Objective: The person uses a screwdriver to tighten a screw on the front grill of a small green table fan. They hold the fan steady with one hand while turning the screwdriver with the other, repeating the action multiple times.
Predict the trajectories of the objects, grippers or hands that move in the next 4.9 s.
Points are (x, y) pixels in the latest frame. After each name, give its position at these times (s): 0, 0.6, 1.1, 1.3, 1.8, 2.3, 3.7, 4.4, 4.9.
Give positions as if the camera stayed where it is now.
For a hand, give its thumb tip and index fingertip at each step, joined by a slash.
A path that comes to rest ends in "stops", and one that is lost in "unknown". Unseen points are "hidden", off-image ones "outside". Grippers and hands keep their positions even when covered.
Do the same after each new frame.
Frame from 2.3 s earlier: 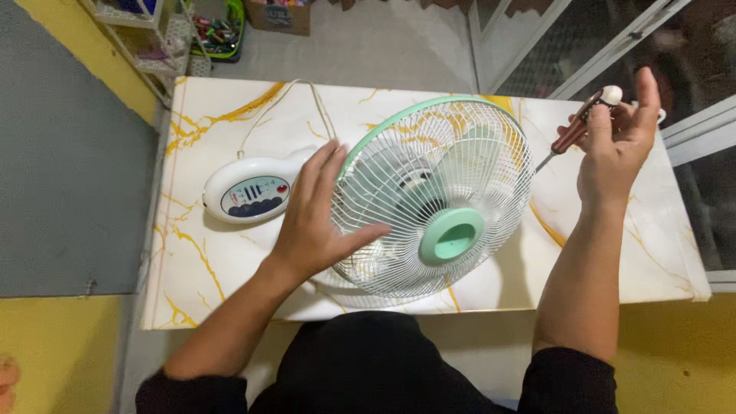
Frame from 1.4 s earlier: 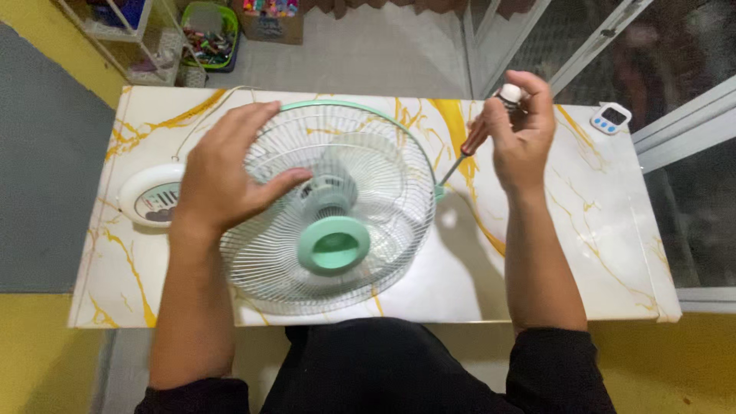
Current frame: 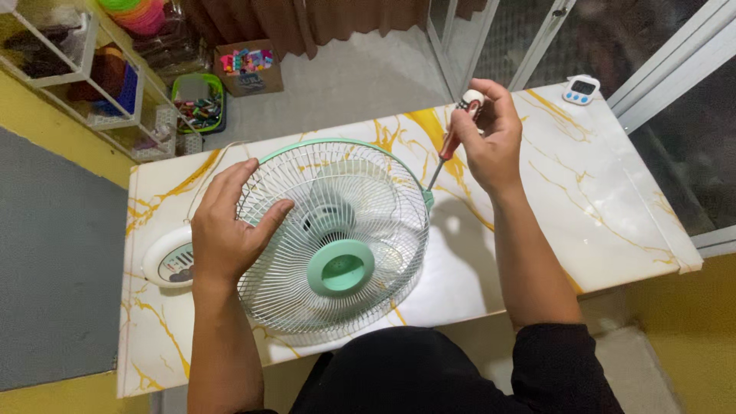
green and white table fan: (327, 230) (322, 233) (323, 232) (324, 232) (329, 233) (341, 230) (303, 242) (295, 245) (302, 241)
left hand: (290, 203)/(252, 162) (288, 204)/(249, 165) (288, 205)/(249, 167) (288, 206)/(249, 167) (288, 208)/(250, 172) (289, 209)/(254, 171) (277, 212)/(235, 176) (276, 211)/(232, 173) (262, 241)/(207, 205)
right hand: (459, 111)/(470, 83) (462, 108)/(462, 80) (449, 110)/(456, 80) (453, 110)/(456, 79) (451, 114)/(455, 84) (461, 114)/(463, 82) (454, 112)/(466, 83) (452, 110)/(460, 88) (448, 111)/(457, 86)

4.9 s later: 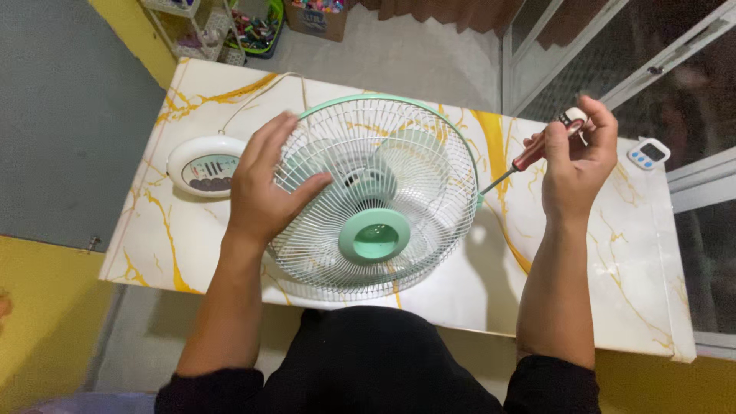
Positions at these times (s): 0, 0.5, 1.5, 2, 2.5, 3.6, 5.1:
green and white table fan: (367, 193) (371, 194) (372, 194) (368, 190) (386, 181) (399, 185) (383, 189)
left hand: (328, 179)/(291, 120) (289, 231)/(267, 192) (287, 232)/(269, 191) (285, 237)/(268, 192) (337, 176)/(304, 127) (385, 143)/(347, 95) (387, 143)/(347, 89)
right hand: (556, 123)/(576, 103) (560, 121)/(579, 99) (551, 120)/(579, 101) (563, 132)/(599, 110) (559, 133)/(592, 105) (563, 138)/(593, 116) (581, 136)/(597, 118)

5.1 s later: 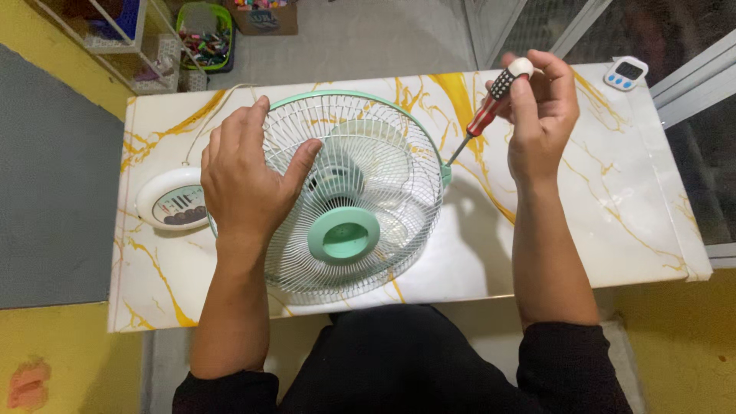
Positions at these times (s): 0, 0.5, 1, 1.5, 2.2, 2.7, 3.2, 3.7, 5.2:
left hand: (318, 145)/(262, 101) (319, 145)/(263, 100) (319, 147)/(265, 102) (272, 238)/(198, 197) (262, 217)/(212, 149) (344, 165)/(328, 104) (393, 160)/(358, 101) (359, 165)/(327, 83) (298, 190)/(223, 108)
right hand: (518, 83)/(530, 59) (505, 74)/(524, 48) (507, 76)/(520, 49) (507, 81)/(527, 48) (502, 83)/(525, 49) (480, 85)/(500, 51) (495, 81)/(518, 46) (512, 78)/(532, 46) (496, 76)/(525, 48)

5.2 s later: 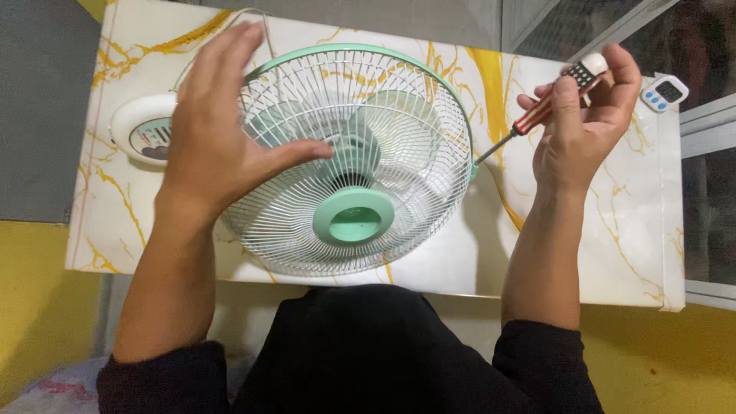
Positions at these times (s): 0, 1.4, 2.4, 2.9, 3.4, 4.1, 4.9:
green and white table fan: (347, 161) (331, 149) (369, 171) stops
red flag-patterned screwdriver: (538, 113) (550, 120) (548, 120) (544, 118) (552, 122) (555, 122) (549, 119)
left hand: (321, 164)/(250, 47) (298, 184)/(233, 67) (326, 148)/(269, 66) stops
right hand: (566, 78)/(607, 52) (591, 83)/(623, 66) (585, 92)/(614, 59) (580, 93)/(601, 62) (580, 85)/(611, 59) (578, 91)/(620, 62) (571, 95)/(613, 64)

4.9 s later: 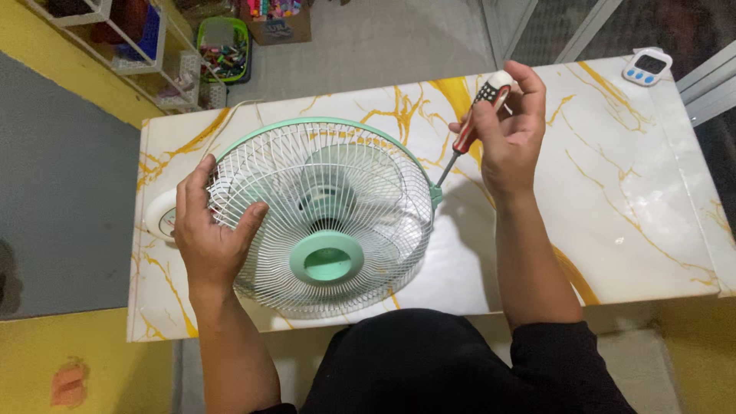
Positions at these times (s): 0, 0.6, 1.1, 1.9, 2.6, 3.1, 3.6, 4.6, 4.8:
red flag-patterned screwdriver: (469, 131) (471, 130) (468, 130) (461, 124) (489, 130) (487, 130) (484, 131) stops
left hand: (270, 204)/(209, 158) (269, 202)/(208, 156) (268, 204)/(204, 158) (288, 190)/(236, 125) (410, 184)/(387, 130) (412, 184)/(386, 130) (406, 183)/(385, 132) (401, 180)/(369, 138) (407, 178)/(373, 134)
right hand: (479, 106)/(508, 69) (487, 95)/(518, 66) (481, 95)/(508, 60) (477, 90)/(492, 56) (516, 93)/(533, 64) (518, 102)/(529, 70) (505, 97)/(532, 64) (491, 99)/(528, 61) (494, 106)/(530, 63)

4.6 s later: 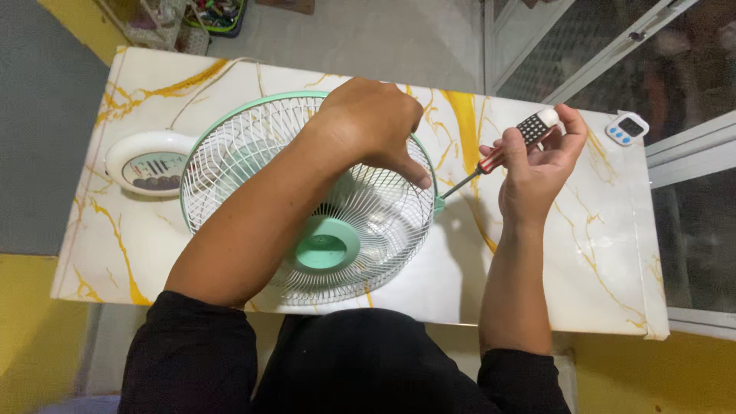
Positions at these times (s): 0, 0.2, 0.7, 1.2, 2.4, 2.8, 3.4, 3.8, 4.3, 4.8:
green and white table fan: (312, 199) (318, 197) (331, 201) (334, 203) (347, 210) (357, 207) (354, 211) (353, 213) (338, 207) (325, 203)
red flag-patterned screwdriver: (497, 156) (497, 157) (505, 161) (508, 160) (508, 161) (505, 161) (501, 160) (508, 160) (514, 167) (505, 164)
left hand: (419, 189)/(392, 139) (425, 188)/(398, 135) (435, 190)/(413, 132) (436, 193)/(414, 134) (440, 197)/(420, 134) (441, 188)/(426, 136) (442, 184)/(429, 135) (428, 178)/(419, 119) (283, 216)/(228, 136) (222, 240)/(221, 188)
right hand: (516, 132)/(557, 106) (517, 139)/(558, 109) (523, 133)/(561, 105) (535, 136)/(566, 110) (538, 128)/(561, 105) (521, 132)/(549, 100) (528, 135)/(547, 111) (535, 136)/(556, 109) (542, 142)/(579, 118) (538, 142)/(562, 117)

